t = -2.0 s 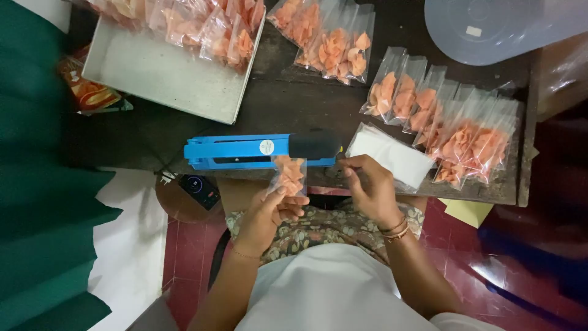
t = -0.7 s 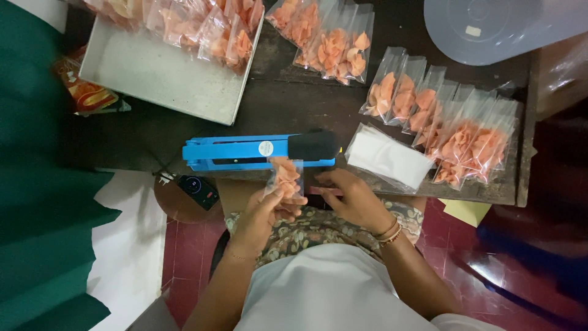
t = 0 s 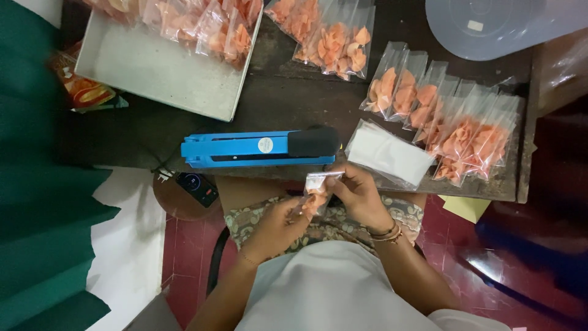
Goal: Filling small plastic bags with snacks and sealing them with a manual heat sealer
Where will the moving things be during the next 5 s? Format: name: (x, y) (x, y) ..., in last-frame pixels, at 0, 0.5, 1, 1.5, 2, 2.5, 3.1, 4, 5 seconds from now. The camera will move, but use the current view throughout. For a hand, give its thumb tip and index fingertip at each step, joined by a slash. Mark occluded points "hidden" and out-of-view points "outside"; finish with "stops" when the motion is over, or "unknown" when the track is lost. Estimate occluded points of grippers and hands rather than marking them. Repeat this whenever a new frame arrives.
left hand: (308, 214)/(318, 209) (306, 185)/(308, 179) (310, 186)/(310, 182) (317, 191)/(312, 170) (312, 187)/(311, 177) (311, 187)/(310, 176) (320, 193)/(314, 173) (323, 193)/(313, 173) (302, 181)/(309, 182)
right hand: (329, 175)/(322, 179) (325, 188)/(323, 187) (328, 185)/(328, 186) (329, 182)/(327, 182) (331, 185)/(331, 179) (334, 187)/(335, 185) (327, 193)/(331, 190) (330, 189)/(328, 185) (328, 196)/(325, 192)

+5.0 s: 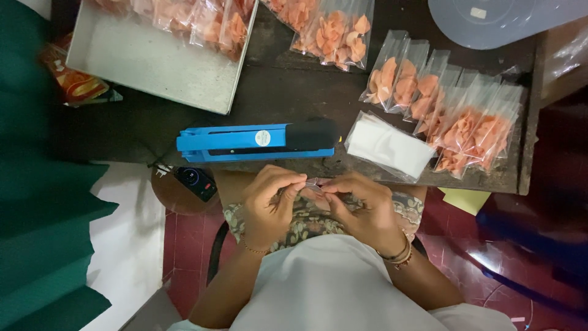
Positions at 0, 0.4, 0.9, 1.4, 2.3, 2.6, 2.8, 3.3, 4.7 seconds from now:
small clear bag of orange snacks: (314, 191) (315, 191) (316, 195) (312, 196) (230, 63) (204, 66) (204, 74) (188, 67) (188, 67)
left hand: (299, 176)/(306, 177) (302, 179)/(306, 178) (306, 181)/(309, 177) (311, 198)/(310, 180) (218, 44)/(218, 34) (196, 55)/(199, 37) (202, 57)/(187, 31) (142, 93)/(127, 118) (372, 243)/(363, 239)
right hand: (325, 191)/(323, 188) (329, 191)/(325, 188) (327, 192)/(325, 188) (326, 194)/(321, 189) (336, 179)/(333, 170) (334, 178)/(333, 173) (332, 178)/(328, 175) (380, 152)/(378, 147) (486, 132)/(484, 133)

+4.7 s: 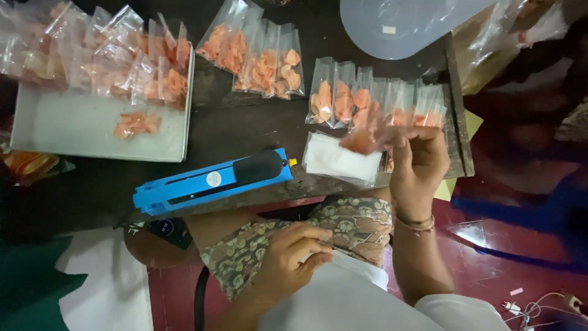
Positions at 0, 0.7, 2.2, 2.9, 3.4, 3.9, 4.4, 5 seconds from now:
small clear bag of orange snacks: (369, 140) (291, 221) (277, 223) (263, 207) (252, 204) (247, 199) stops
left hand: (332, 255)/(326, 253) (298, 208)/(298, 210) (277, 214)/(270, 200) (267, 194)/(266, 204) (253, 191)/(260, 204) (243, 185)/(252, 201) (244, 183)/(255, 199) (246, 181)/(255, 204)
right hand: (401, 134)/(401, 135) (308, 215)/(307, 201) (291, 210)/(284, 197) (279, 197)/(277, 201) (267, 191)/(266, 198) (278, 196)/(273, 187) (283, 179)/(267, 159) (303, 174)/(279, 153)

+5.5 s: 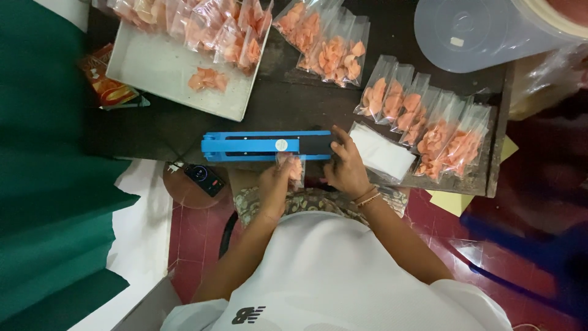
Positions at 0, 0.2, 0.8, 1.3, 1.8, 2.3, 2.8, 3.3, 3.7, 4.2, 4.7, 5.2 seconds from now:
left hand: (292, 157)/(291, 176) (269, 172)/(284, 180) (323, 112)/(316, 96) (323, 109)/(315, 103) (321, 108)/(314, 105) (321, 110)/(310, 107) (320, 111)/(309, 110) (319, 108)/(307, 108) (319, 111)/(308, 111) (318, 111)/(308, 115) (311, 113)/(304, 108) (273, 89)/(288, 93)
right hand: (333, 157)/(329, 141) (332, 157)/(329, 139) (333, 154)/(329, 142) (333, 155)/(329, 143) (332, 156)/(328, 142) (329, 150)/(327, 137) (325, 147)/(326, 135) (321, 146)/(322, 123) (324, 154)/(328, 128) (342, 131)/(362, 93) (310, 100)/(300, 78) (301, 95)/(296, 105)

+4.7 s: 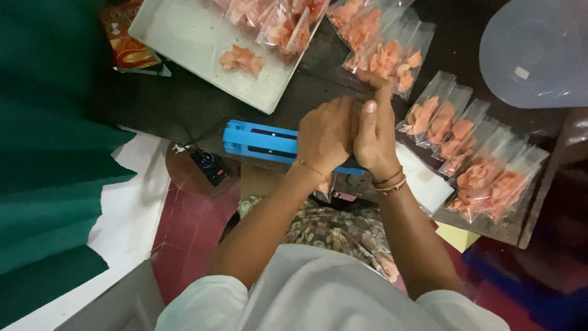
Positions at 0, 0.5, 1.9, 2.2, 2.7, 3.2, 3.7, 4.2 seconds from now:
left hand: (358, 122)/(351, 114) (324, 86)/(339, 94) (280, 192)/(276, 186) (313, 193)/(319, 185) (314, 182)/(318, 189) stops
right hand: (374, 108)/(361, 79) (355, 99)/(344, 109) (434, 99)/(410, 118) (491, 164)/(470, 179) (422, 192)/(408, 201) (348, 218)/(342, 217) (354, 213)/(346, 211) (350, 212)/(343, 212)

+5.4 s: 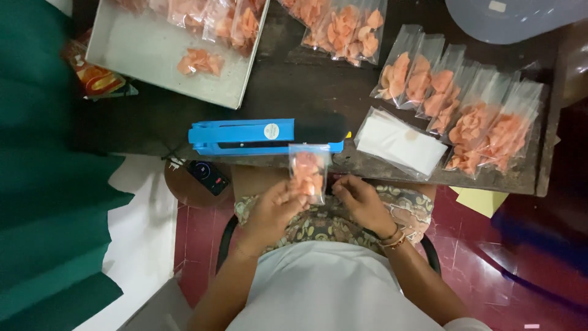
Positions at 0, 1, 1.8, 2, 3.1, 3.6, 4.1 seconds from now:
small clear bag of orange snacks: (308, 174) (319, 210) (322, 214) stops
left hand: (305, 198)/(301, 194) (315, 209)/(315, 188) (318, 204)/(318, 200) (315, 201)/(317, 202) (319, 208)/(319, 205) stops
right hand: (340, 185)/(334, 190) (326, 197)/(326, 195) (337, 202)/(336, 202) (333, 206)/(334, 202) (339, 203)/(338, 204) stops

